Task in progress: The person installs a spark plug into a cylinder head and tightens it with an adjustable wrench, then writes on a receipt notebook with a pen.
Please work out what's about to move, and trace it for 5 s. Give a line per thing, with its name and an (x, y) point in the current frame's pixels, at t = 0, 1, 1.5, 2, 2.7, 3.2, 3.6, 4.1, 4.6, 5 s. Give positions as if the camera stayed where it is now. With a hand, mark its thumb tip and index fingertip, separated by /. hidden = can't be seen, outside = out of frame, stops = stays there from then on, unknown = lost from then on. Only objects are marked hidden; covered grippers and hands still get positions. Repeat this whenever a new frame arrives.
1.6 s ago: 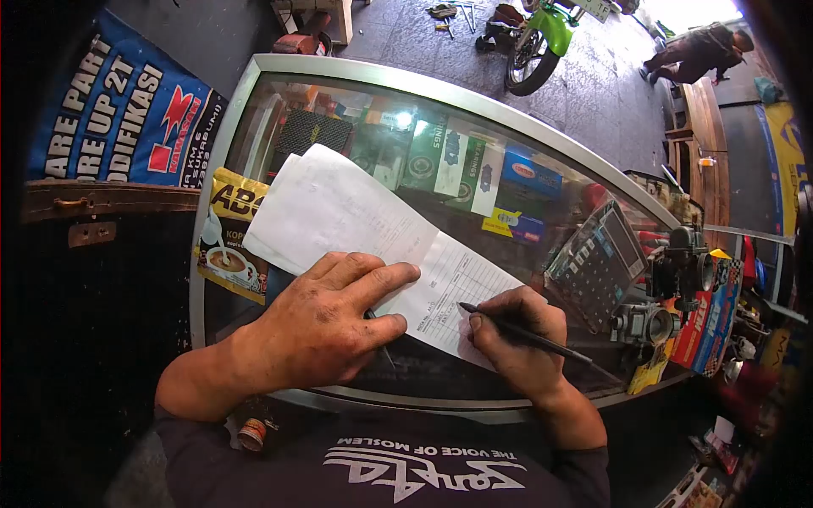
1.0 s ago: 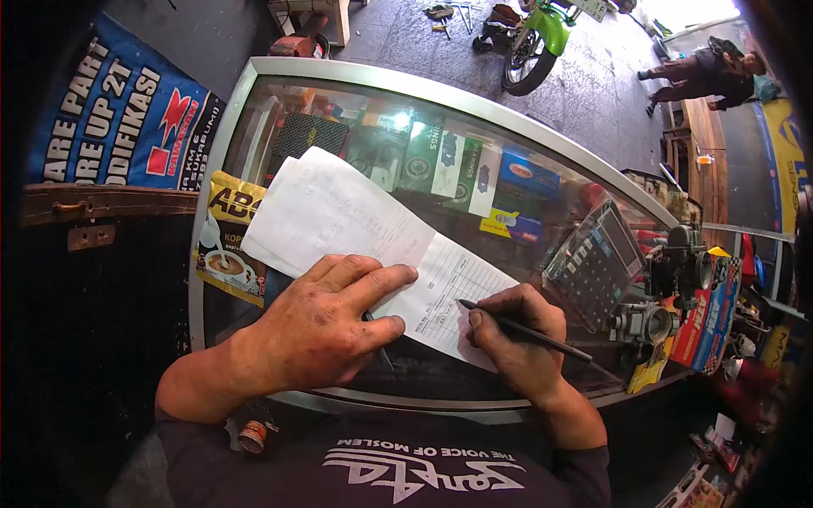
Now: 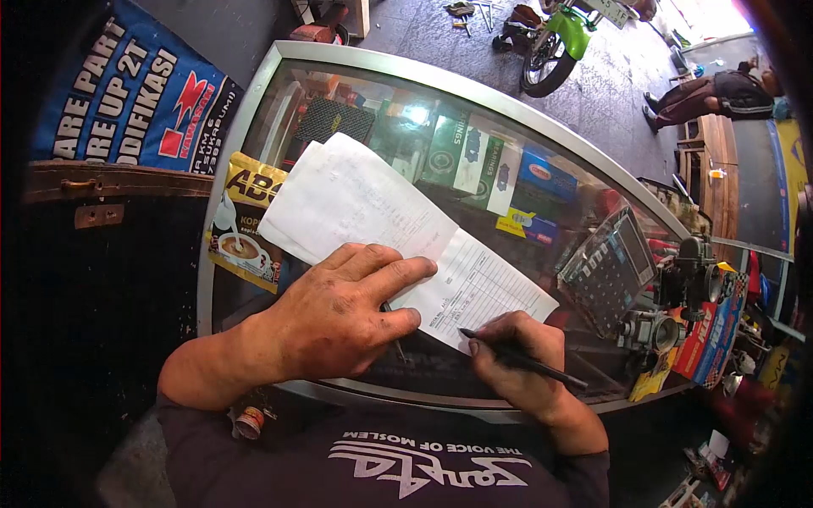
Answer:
black pen: (522, 359) (526, 351) (529, 349) (529, 348) (527, 346) (535, 344) (537, 340) stops
right hand: (470, 348)/(483, 337) (478, 338)/(487, 330) (478, 336)/(490, 325) (485, 331)/(491, 323) (482, 331)/(490, 325) (490, 328)/(499, 320) (488, 330)/(497, 318) (489, 325)/(498, 316) (489, 324)/(500, 314) (489, 323)/(500, 308)

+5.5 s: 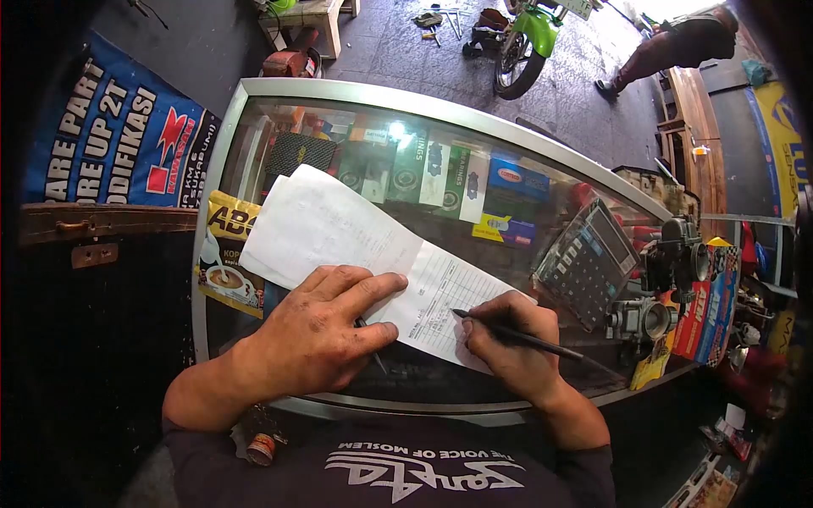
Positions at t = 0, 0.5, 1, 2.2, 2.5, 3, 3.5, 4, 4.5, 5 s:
black pen: (517, 335) (518, 332) (524, 341) (512, 355) (511, 353) (511, 350) (514, 348) (534, 331) (531, 329) (523, 329)
right hand: (467, 328)/(476, 315) (467, 323)/(476, 314) (472, 328)/(480, 318) (465, 347)/(473, 337) (464, 346)/(472, 337) (464, 344)/(472, 334) (463, 342)/(473, 331) (483, 320)/(494, 304) (482, 322)/(489, 308) (483, 325)/(482, 304)

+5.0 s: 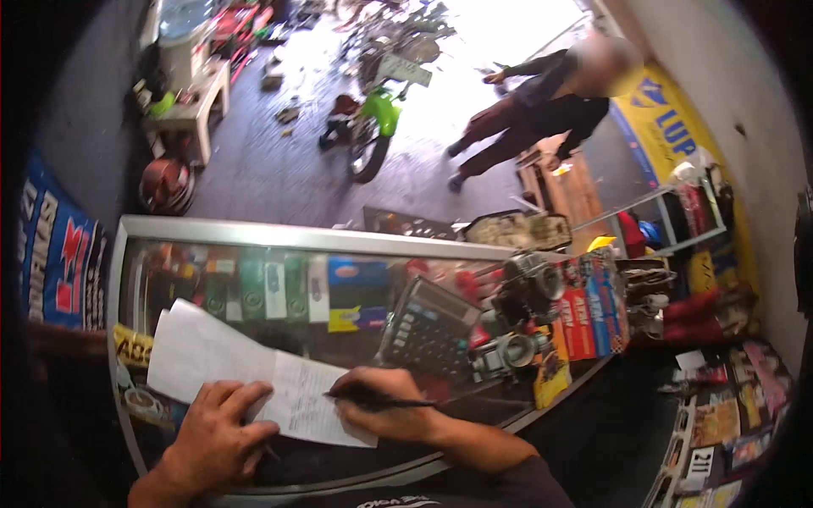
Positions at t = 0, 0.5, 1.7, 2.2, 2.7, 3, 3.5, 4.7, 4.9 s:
black pen: (379, 400) (380, 399) (376, 400) hidden hidden hidden (396, 389) (390, 411) (392, 409)
left hand: (259, 451)/(272, 431) (268, 448)/(275, 431) (276, 453)/(274, 445) unknown

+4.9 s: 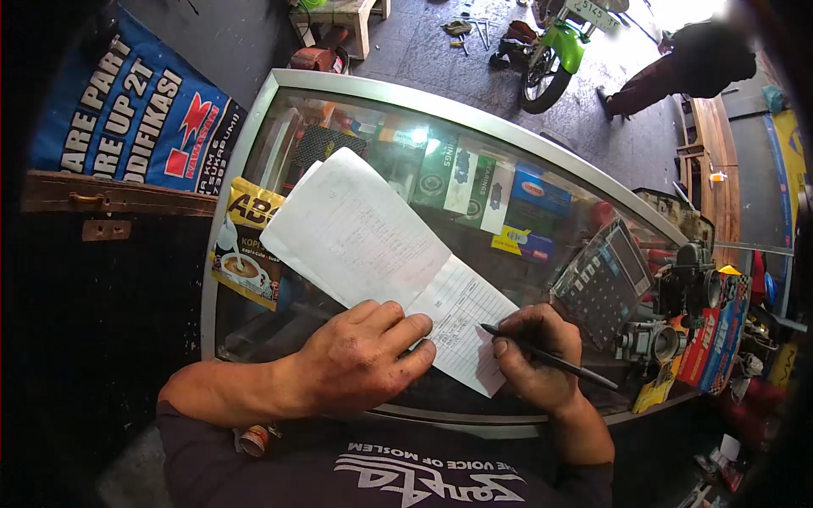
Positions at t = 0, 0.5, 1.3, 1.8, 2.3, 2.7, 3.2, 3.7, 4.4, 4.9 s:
black pen: (547, 358) (548, 356) (526, 395) (526, 419) hidden hidden hidden (569, 363) (542, 369) (546, 360)
left hand: (405, 367)/(420, 343) (403, 367)/(420, 343) (432, 385)/(447, 367) (443, 405)/(448, 397) (436, 402)/(449, 399) (436, 404)/(446, 400) (435, 396)/(444, 395) (417, 395)/(422, 386) (413, 390)/(410, 381) (413, 389)/(413, 379)
right hand: (495, 345)/(505, 326) (497, 341)/(506, 325) (474, 382)/(480, 371) (456, 399)/(465, 393) (456, 405)/(462, 392) (458, 394)/(461, 381) (464, 401)/(463, 386) (521, 342)/(527, 325) (492, 352)/(501, 332) (490, 344)/(502, 329)

